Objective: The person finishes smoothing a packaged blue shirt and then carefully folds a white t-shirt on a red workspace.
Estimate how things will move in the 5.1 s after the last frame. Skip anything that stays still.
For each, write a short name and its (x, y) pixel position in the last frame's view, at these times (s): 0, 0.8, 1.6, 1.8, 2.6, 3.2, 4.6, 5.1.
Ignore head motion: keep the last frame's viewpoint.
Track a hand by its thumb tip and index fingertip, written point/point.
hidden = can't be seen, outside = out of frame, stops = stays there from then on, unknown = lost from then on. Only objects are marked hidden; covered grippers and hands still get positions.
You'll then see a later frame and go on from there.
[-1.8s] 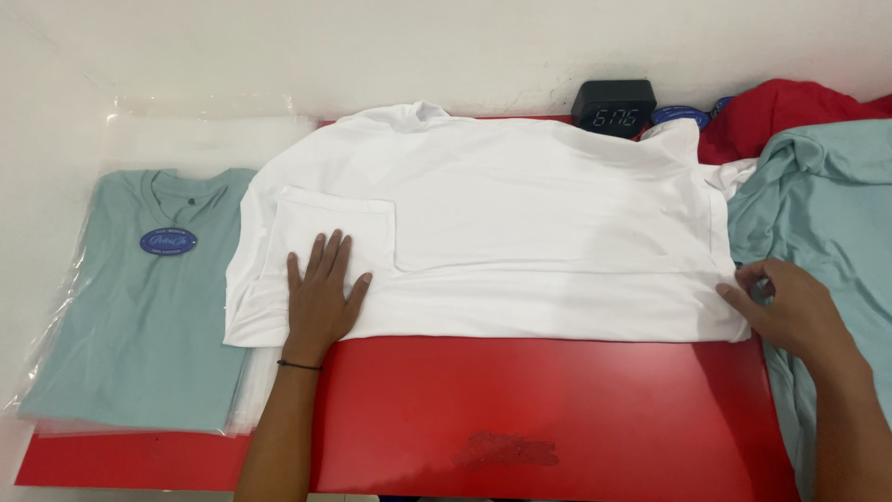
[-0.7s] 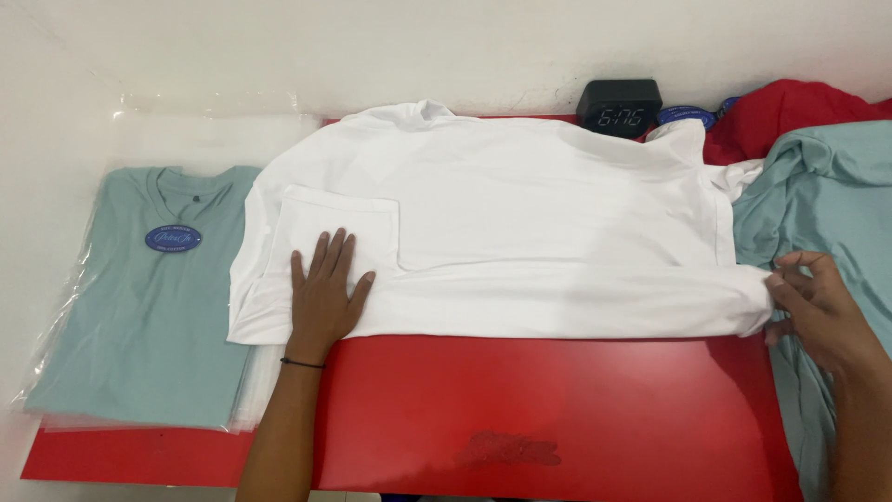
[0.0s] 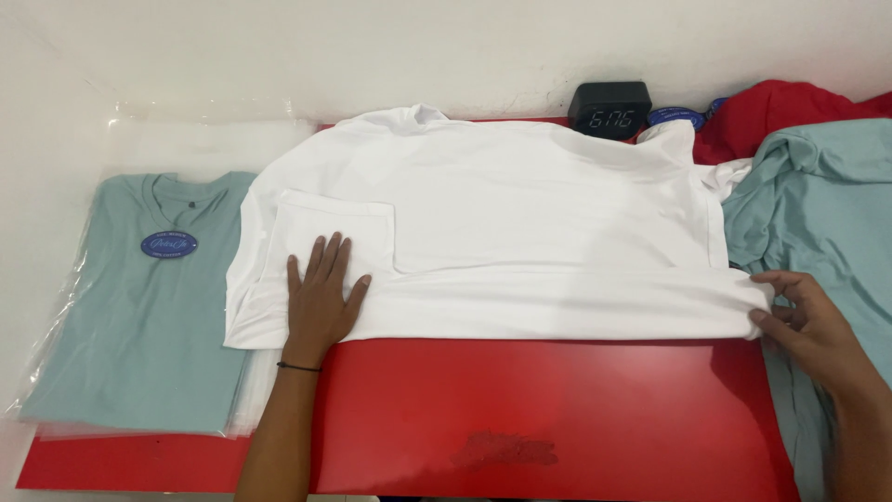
left hand: (366, 278)/(346, 240) (366, 279)/(346, 240) (365, 279)/(345, 241) (365, 280)/(345, 241) (368, 277)/(350, 243) (309, 295)/(280, 255) (325, 298)/(298, 261) (291, 295)/(250, 259)
right hand: (754, 315)/(756, 283) (778, 315)/(778, 314) (697, 294)/(688, 263) (697, 289)/(697, 284) (578, 286)/(575, 244) (646, 289)/(665, 243) (574, 304)/(578, 254) (669, 281)/(693, 235)

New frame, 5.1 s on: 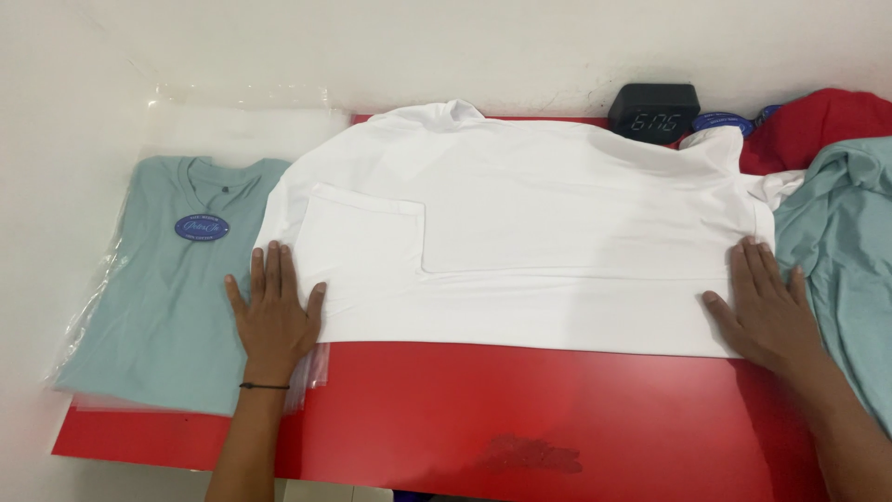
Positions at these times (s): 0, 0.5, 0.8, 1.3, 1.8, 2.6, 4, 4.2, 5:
left hand: (320, 285)/(282, 247) (321, 218)/(308, 202) (323, 201)/(307, 185) (317, 187)/(315, 179) (286, 230)/(288, 216) (304, 343)/(312, 332) (359, 310)/(346, 268) (359, 310)/(347, 269) (358, 327)/(342, 289)
right hand: (707, 293)/(736, 248) (523, 228)/(520, 204) (420, 217)/(416, 196) (410, 217)/(417, 203) (409, 213)/(406, 206) (412, 336)/(410, 333) (491, 325)/(480, 272) (563, 319)/(559, 266) (719, 318)/(750, 280)

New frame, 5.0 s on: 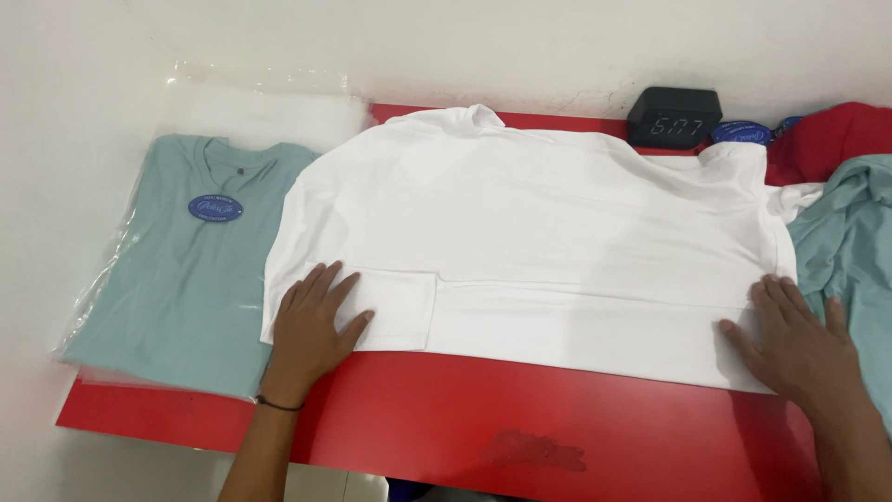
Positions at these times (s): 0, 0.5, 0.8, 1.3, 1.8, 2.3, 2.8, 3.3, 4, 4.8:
white t-shirt: (532, 248) (529, 250) (528, 252) (531, 263) (527, 269) (525, 269) (529, 265) (532, 260) (529, 268) (536, 266)
left hand: (367, 313)/(353, 275) (389, 301)/(379, 254) (370, 303)/(348, 254) (366, 255)/(355, 230) (473, 161)/(494, 145) (444, 144)/(459, 137) (375, 109)/(382, 123) (430, 29)/(408, 26) (427, 153)/(389, 135) (325, 132)/(323, 128)
right hand: (728, 324)/(760, 288) (659, 307)/(675, 255) (710, 314)/(741, 268) (724, 286)/(736, 262) (633, 187)/(633, 158) (647, 184)/(649, 166) (774, 188)/(802, 171) (786, 193)/(807, 185) (777, 192)/(795, 181) (799, 196)/(802, 185)

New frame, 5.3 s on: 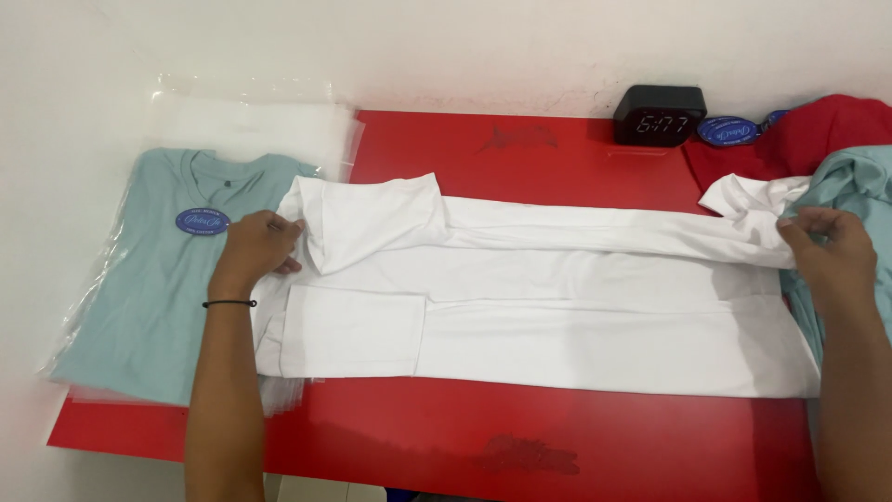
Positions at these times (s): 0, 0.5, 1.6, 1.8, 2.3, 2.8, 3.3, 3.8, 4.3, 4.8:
left hand: (300, 222)/(295, 237) (318, 236)/(299, 255) (414, 231)/(407, 213) (398, 237)/(424, 187) (402, 232)/(420, 230) (432, 320)/(432, 295) (407, 294)/(402, 259) (412, 317)/(401, 290) (404, 289)/(409, 266) (400, 271)/(379, 224)
right hand: (784, 224)/(804, 216) (768, 243)/(760, 229) (689, 271)/(683, 252) (689, 270)/(683, 251) (688, 274)/(683, 251) (704, 268)/(718, 286) (651, 287)/(647, 271) (619, 297)/(615, 268) (587, 294)/(586, 284) (473, 257)/(461, 224)

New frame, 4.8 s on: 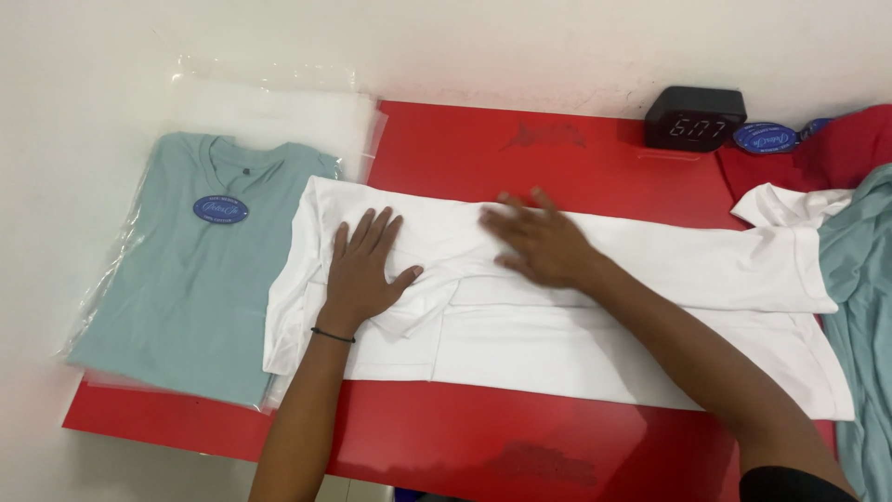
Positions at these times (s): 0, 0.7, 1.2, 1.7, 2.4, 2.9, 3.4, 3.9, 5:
left hand: (421, 268)/(401, 219) (421, 266)/(400, 217) (387, 236)/(354, 209) (340, 235)/(319, 204) (373, 264)/(376, 241) (365, 266)/(361, 261) (336, 269)/(334, 262) (361, 281)/(359, 270) (409, 259)/(377, 216)
right hand: (496, 257)/(485, 222) (518, 232)/(532, 181) (519, 284)/(514, 237) (670, 274)/(676, 230) (624, 282)/(622, 244) (422, 334)/(407, 313) (446, 332)/(447, 333) (440, 376)/(447, 353) (628, 278)/(638, 236)

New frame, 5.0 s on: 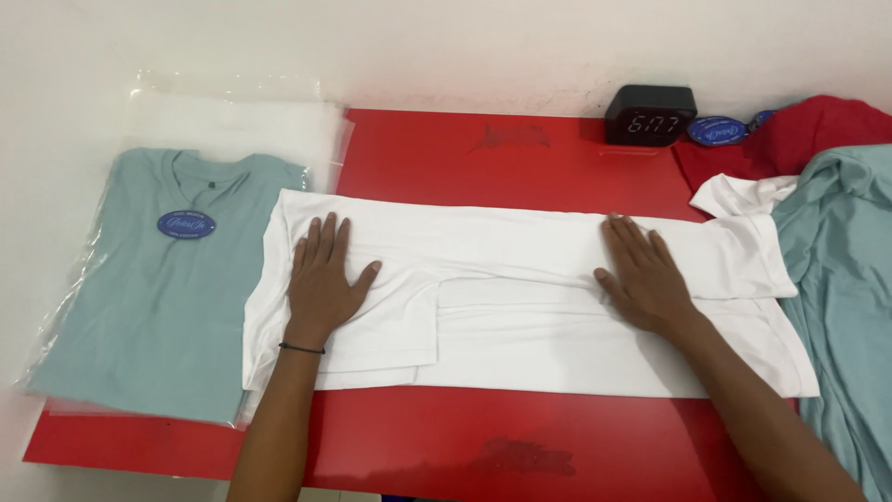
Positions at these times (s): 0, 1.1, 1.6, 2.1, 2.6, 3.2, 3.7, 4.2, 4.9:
left hand: (381, 263)/(347, 223) (377, 263)/(346, 220) (372, 259)/(338, 220) (361, 252)/(322, 223) (331, 255)/(314, 227) (349, 232)/(313, 203) (345, 236)/(308, 201) (344, 236)/(310, 203) (342, 236)/(315, 208)
right hand: (596, 270)/(604, 229) (753, 217)/(772, 218) (729, 220)/(760, 192) (651, 242)/(667, 208) (693, 242)/(702, 209) (597, 262)/(606, 223) (712, 246)/(731, 211) (754, 248)/(791, 218) (714, 221)/(746, 192)

